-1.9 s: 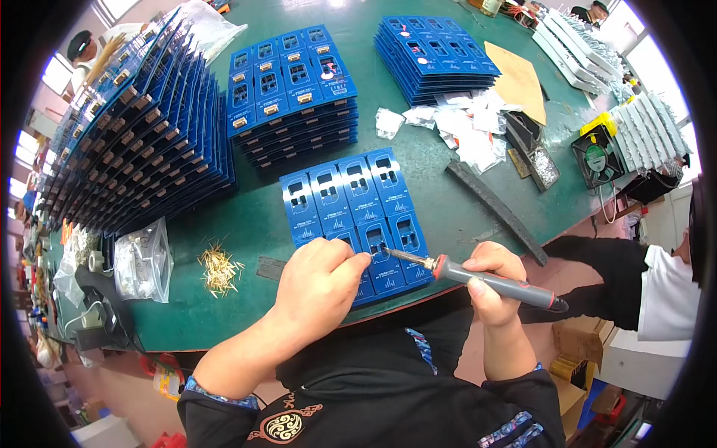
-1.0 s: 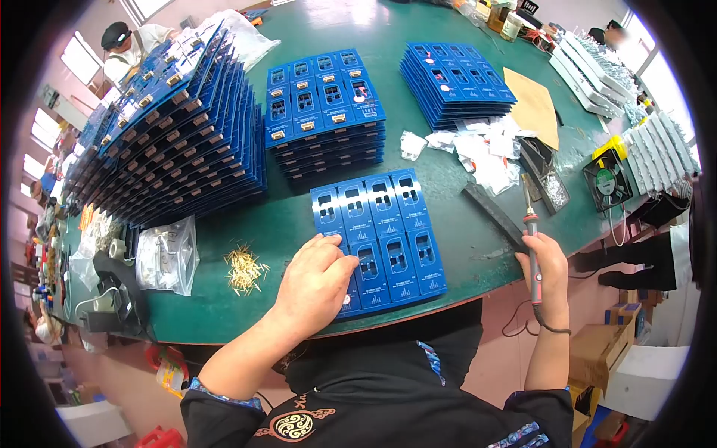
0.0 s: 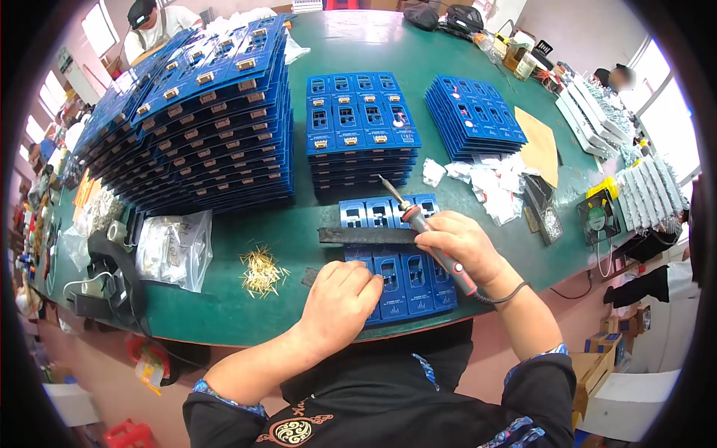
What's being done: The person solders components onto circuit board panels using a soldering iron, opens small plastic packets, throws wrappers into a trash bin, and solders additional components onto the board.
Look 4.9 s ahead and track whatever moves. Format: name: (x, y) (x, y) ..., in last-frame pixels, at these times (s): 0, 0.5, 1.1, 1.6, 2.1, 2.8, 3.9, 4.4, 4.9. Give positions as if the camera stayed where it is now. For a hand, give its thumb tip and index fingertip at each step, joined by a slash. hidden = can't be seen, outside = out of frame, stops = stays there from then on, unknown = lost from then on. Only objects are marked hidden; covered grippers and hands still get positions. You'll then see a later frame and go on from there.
grey and red soldering iron: (429, 237) (423, 240) (461, 308) (462, 302) (487, 304) (480, 308) (485, 303) (463, 300) (463, 300)
thin solder wire: hidden hidden (436, 321) (437, 316) (407, 280) (408, 281) (402, 282) (390, 275) (389, 275)
left hand: (371, 298)/(378, 282) (370, 296)/(377, 280) (429, 330)/(433, 318) (423, 328)/(429, 317) (388, 293)/(400, 284) (388, 293)/(401, 284) (382, 295)/(394, 283) (371, 287)/(384, 276) unknown
right hand: (429, 250)/(422, 239) (426, 252)/(418, 241) (437, 322)/(456, 313) (437, 321)/(460, 308) (486, 317)/(483, 299) (472, 317)/(473, 301) (479, 314)/(480, 298) (457, 306)/(456, 292) (456, 307)/(456, 293)

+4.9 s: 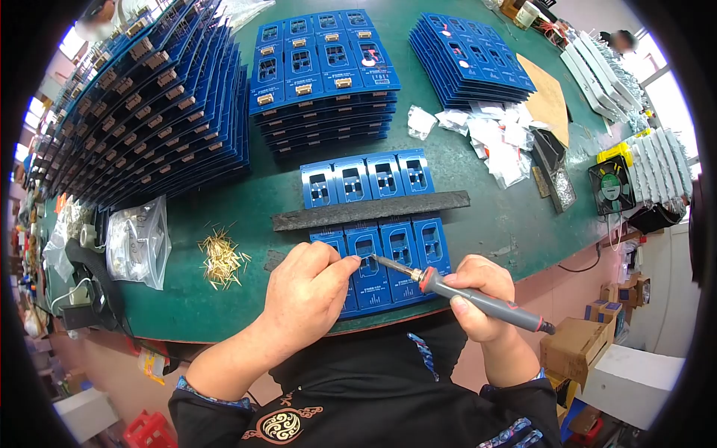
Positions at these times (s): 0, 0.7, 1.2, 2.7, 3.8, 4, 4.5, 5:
grey and red soldering iron: (459, 292) (456, 294) (461, 295) (427, 306) (457, 304) stops
thin solder wire: (364, 259) (360, 260) (357, 260) (400, 326) (359, 268) (359, 268) (353, 271) (352, 272)
right hand: (451, 300)/(450, 283) (447, 303)/(446, 286) (451, 302)/(450, 285) (411, 324)/(421, 305) (445, 310)/(443, 293) stops

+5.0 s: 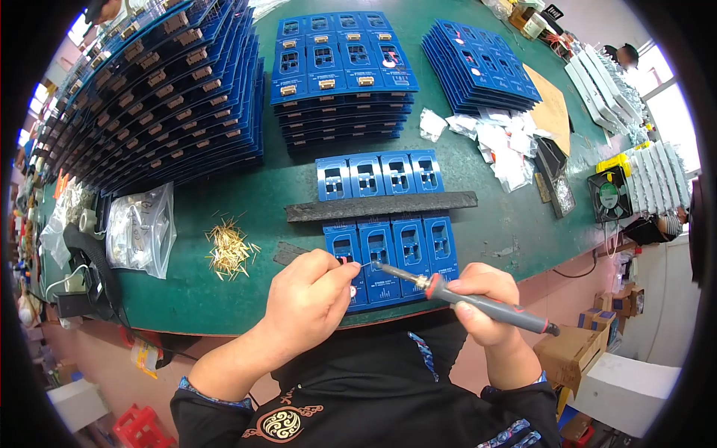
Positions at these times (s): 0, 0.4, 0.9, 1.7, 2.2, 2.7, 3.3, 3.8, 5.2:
grey and red soldering iron: (463, 298) (448, 290) (438, 288) (442, 289) (440, 290) (438, 292) (442, 299) (444, 293) (423, 311)
thin solder wire: (365, 264) (343, 256) (341, 256) (335, 257) (330, 270) (309, 264) (329, 297) hidden (390, 337)
left hand: (346, 284)/(352, 269) (323, 271)/(332, 259) (322, 270)/(332, 258) (316, 270)/(322, 256) (319, 276)/(317, 267) (300, 272)/(296, 266) (348, 300)/(329, 279) (347, 317)/(337, 279) (375, 342)/(373, 335)
right hand: (455, 306)/(454, 288) (437, 299)/(434, 278) (427, 297)/(423, 278) (433, 298)/(428, 278) (428, 297)/(423, 278) (426, 298)/(424, 280) (419, 301)/(416, 283) (424, 298)/(423, 280) (402, 347)/(422, 317)

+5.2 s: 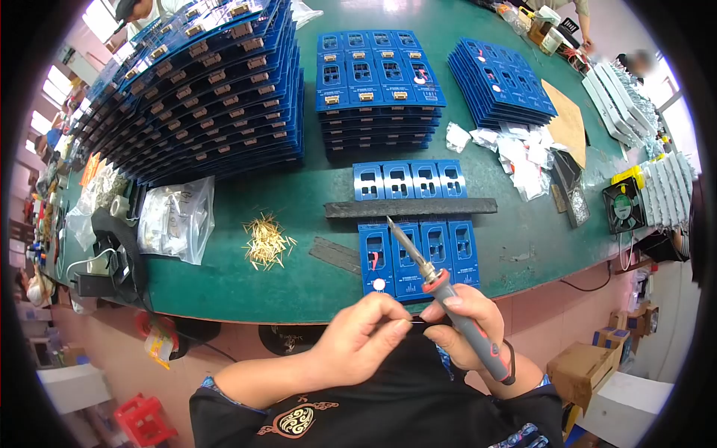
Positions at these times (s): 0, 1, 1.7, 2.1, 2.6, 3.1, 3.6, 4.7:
grey and red soldering iron: (447, 298) (548, 269) (540, 201) (531, 202) (529, 202) stops
thin solder wire: (416, 321) (410, 273) (459, 172) (458, 173) (458, 175) (455, 175) stops
left hand: (401, 327)/(400, 321) (400, 275)/(404, 271) (443, 178)/(451, 172) (442, 180)/(449, 174) (441, 180)/(449, 175) (439, 181)/(447, 175) stops
right hand: (426, 333)/(446, 301) (530, 286)/(550, 262) (533, 205)/(534, 193) (521, 207)/(524, 193) (520, 208)/(523, 194) (519, 209)/(523, 194) (518, 209)/(521, 194) (517, 207)/(519, 190)

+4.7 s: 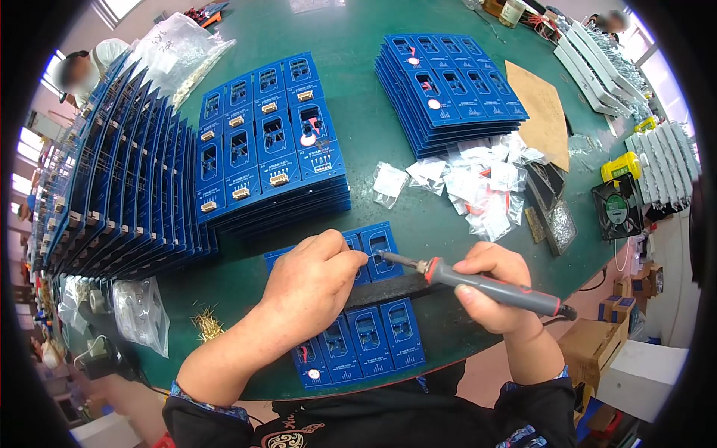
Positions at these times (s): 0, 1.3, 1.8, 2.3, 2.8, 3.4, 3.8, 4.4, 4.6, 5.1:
grey and red soldering iron: (470, 282) (489, 275) (478, 282) (477, 282) (475, 284) (468, 288) (464, 285) (443, 288) stops
thin solder wire: (371, 256) (369, 266) (372, 266) (373, 266) (368, 267) (366, 269) (339, 263) stops
left hand: (351, 267)/(359, 259) (345, 284)/(353, 274) (348, 282)/(355, 271) (350, 281)/(357, 270) (344, 282)/(353, 272) (344, 283)/(352, 273) (319, 278)/(326, 268) unknown
right hand: (459, 291)/(462, 270) (480, 283)/(475, 262) (467, 290)/(467, 272) (465, 291)/(465, 273) (464, 295)/(464, 276) (459, 296)/(458, 277) (452, 293)/(452, 273) (429, 297)/(429, 278) stops

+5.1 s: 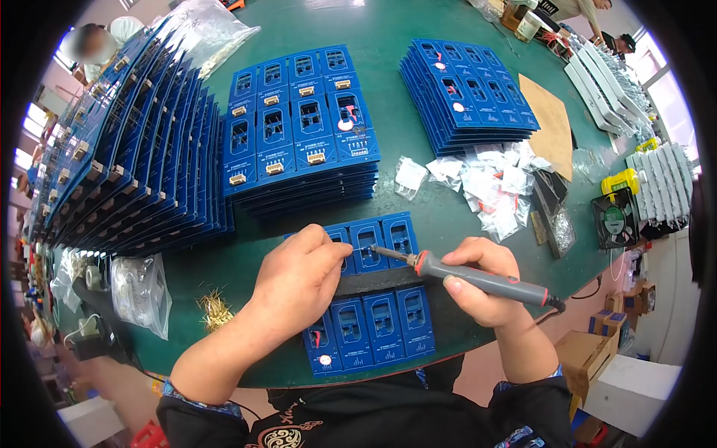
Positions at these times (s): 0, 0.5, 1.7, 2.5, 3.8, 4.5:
grey and red soldering iron: (460, 273) (458, 273) (464, 270) (478, 261) (459, 276) (458, 275)
left hand: (336, 260)/(346, 252) (340, 261)/(349, 252) (336, 262)/(345, 253) (335, 278)/(342, 266) (335, 268)/(343, 260) (327, 269)/(337, 260)
right hand: (448, 284)/(449, 264) (445, 285)/(447, 265) (453, 282)/(453, 258) (466, 284)/(465, 257) (451, 286)/(450, 267) (450, 284)/(447, 266)

